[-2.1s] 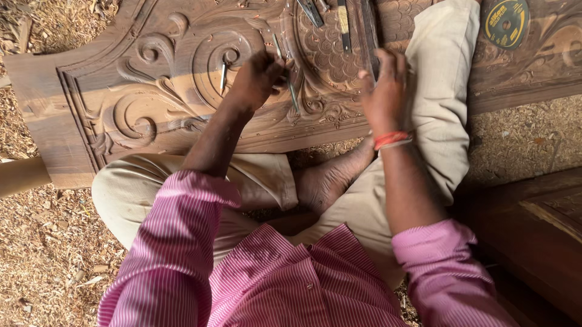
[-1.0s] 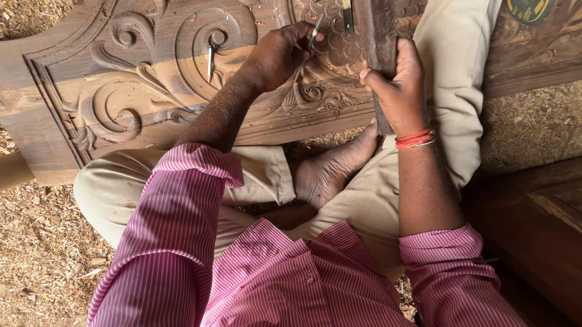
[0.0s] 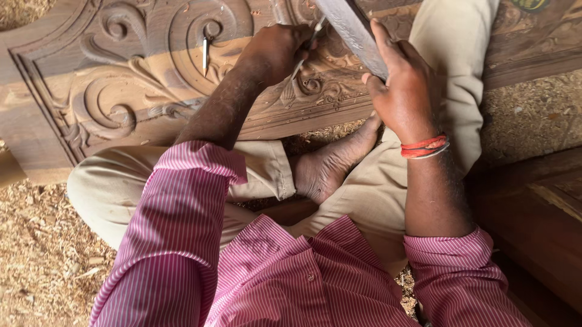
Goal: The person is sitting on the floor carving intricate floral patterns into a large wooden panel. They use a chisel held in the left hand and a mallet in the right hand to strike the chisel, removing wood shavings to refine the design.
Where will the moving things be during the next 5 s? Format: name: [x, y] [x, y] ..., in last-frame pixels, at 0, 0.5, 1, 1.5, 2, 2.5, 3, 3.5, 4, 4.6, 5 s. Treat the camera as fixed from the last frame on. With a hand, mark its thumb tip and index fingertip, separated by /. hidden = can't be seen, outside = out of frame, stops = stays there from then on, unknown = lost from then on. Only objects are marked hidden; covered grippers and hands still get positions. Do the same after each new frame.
thin metal carving chisel: [309, 45] [311, 45] [311, 47] [312, 49] [310, 49] [311, 54] [311, 55] [312, 57] [310, 58] [310, 61] [308, 63]
dark wooden mallet bar: [359, 41] [375, 40] [395, 43] [412, 43] [406, 40] [363, 44] [378, 43] [405, 41] [413, 40] [357, 46] [350, 47]
left hand: [309, 52]/[309, 43] [310, 52]/[309, 46] [309, 58]/[307, 51] [308, 57]/[305, 52] [307, 58]/[307, 53] [308, 60]/[306, 56] [307, 62]/[308, 58] [308, 65]/[307, 58] [305, 66]/[306, 59] [307, 68]/[314, 49] [305, 70]/[311, 49]
right hand: [372, 81]/[381, 23] [374, 78]/[396, 30] [380, 63]/[413, 15] [392, 56]/[426, 11] [382, 56]/[424, 11] [375, 91]/[390, 43] [381, 86]/[399, 37] [390, 70]/[423, 19] [387, 56]/[436, 12] [378, 97]/[390, 50] [370, 100]/[382, 50]

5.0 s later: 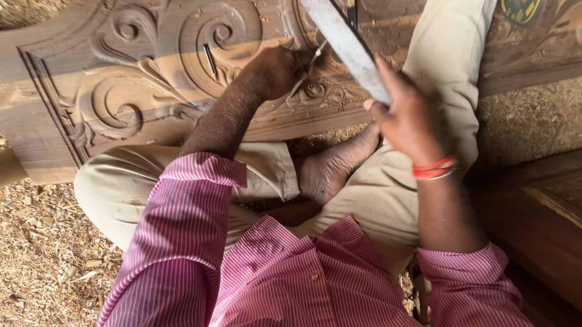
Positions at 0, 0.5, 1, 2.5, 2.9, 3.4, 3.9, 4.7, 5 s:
thin metal carving chisel: [309, 66] [311, 69] [312, 72] [316, 49] [319, 55] [320, 56] [325, 57] [322, 53] [322, 52]
dark wooden mallet bar: [352, 53] [382, 56] [402, 59] [387, 77] [386, 79] [366, 72] [384, 69] [377, 67] [388, 63]
left hand: [306, 74]/[311, 53] [308, 77]/[311, 64] [310, 82]/[311, 70] [310, 58]/[302, 55] [311, 63]/[311, 52] [312, 70]/[311, 61] [311, 69]/[317, 55] [303, 65]/[309, 57] [309, 75]/[303, 61]
right hand: [370, 105]/[382, 57] [380, 101]/[403, 53] [365, 114]/[387, 65] [370, 114]/[387, 85] [367, 112]/[391, 73] [362, 112]/[385, 69] [369, 97]/[399, 46] [371, 100]/[390, 50] [376, 83]/[403, 40]

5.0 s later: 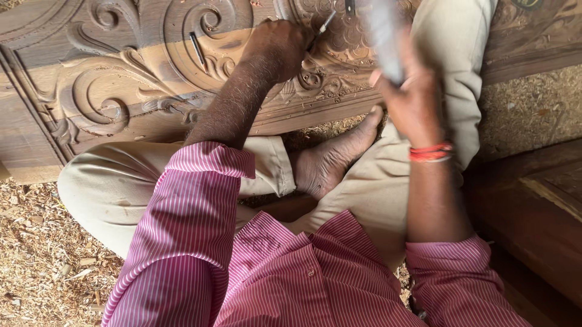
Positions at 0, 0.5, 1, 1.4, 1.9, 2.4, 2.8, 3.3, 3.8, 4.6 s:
thin metal carving chisel: [317, 36] [313, 49] [313, 35] [317, 40] [319, 43] [320, 44] [317, 43] [317, 47] [317, 45] [313, 43]
dark wooden mallet bar: [387, 47] [363, 53] [405, 54] [394, 53] [388, 51] [387, 54] [369, 53] [369, 56] [376, 61] [402, 67]
left hand: [304, 62]/[298, 47] [295, 53]/[310, 41] [307, 45]/[303, 36] [308, 61]/[304, 44] [312, 63]/[311, 47] [309, 56]/[312, 42] [306, 56]/[303, 47] [307, 57]/[306, 50] [303, 57]/[302, 53] [311, 51]/[311, 31]
right hand: [374, 70]/[403, 22] [366, 94]/[382, 41] [387, 70]/[420, 28] [372, 72]/[402, 28] [370, 68]/[408, 26] [372, 78]/[403, 32] [361, 83]/[385, 33] [362, 85]/[387, 36] [367, 84]/[390, 36] [384, 66]/[398, 50]

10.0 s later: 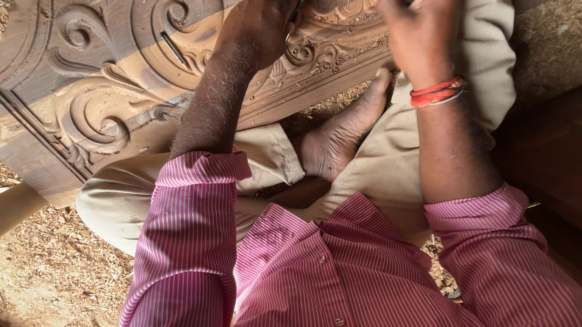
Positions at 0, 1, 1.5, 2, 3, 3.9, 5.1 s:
thin metal carving chisel: [293, 20] [285, 25] [286, 32] [287, 30] [290, 26] [296, 21] [282, 29]
dark wooden mallet bar: hidden [406, 40] [406, 8] [375, 15] [407, 8] [397, 15] [395, 60]
left hand: [288, 24]/outside [289, 6]/[281, 4] [291, 23]/[285, 9] unknown
right hand: [372, 9]/[406, 19] outside/[383, 4] outside/[383, 10] [358, 25]/[365, 7] [367, 4]/[376, 2] [365, 15]/[379, 15] [374, 79]/[395, 15]

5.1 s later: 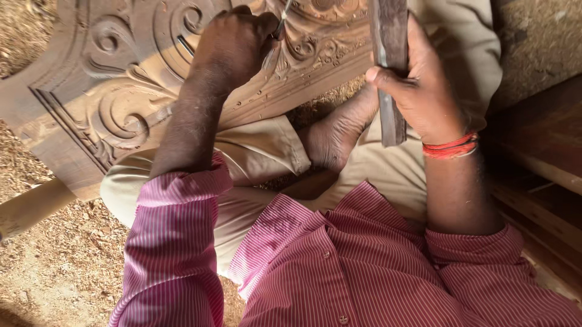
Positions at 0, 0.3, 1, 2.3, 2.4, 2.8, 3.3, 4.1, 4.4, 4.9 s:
thin metal carving chisel: [280, 27] [292, 29] [299, 30] [300, 33] [300, 32] [304, 31] [302, 34] [295, 41] [268, 46] [224, 49]
dark wooden mallet bar: [391, 55] [373, 59] [349, 57] [362, 58] [377, 57] [381, 57] [387, 53] [376, 53] [376, 45] [373, 40]
left hand: [277, 41]/[268, 38] [287, 41]/[276, 38] [287, 38]/[283, 34] [286, 41]/[288, 38] [284, 40]/[289, 37] [282, 42]/[292, 32] [284, 37]/[299, 24] [286, 45]/[284, 41] [266, 52]/[268, 47] [227, 46]/[223, 41]
right hand: [370, 75]/[390, 10] [365, 90]/[378, 25] [347, 89]/[366, 21] [351, 83]/[373, 19] [356, 71]/[387, 14] [360, 71]/[384, 18] [363, 63]/[385, 15] [358, 73]/[378, 9] [357, 60]/outside [356, 55]/[380, 0]

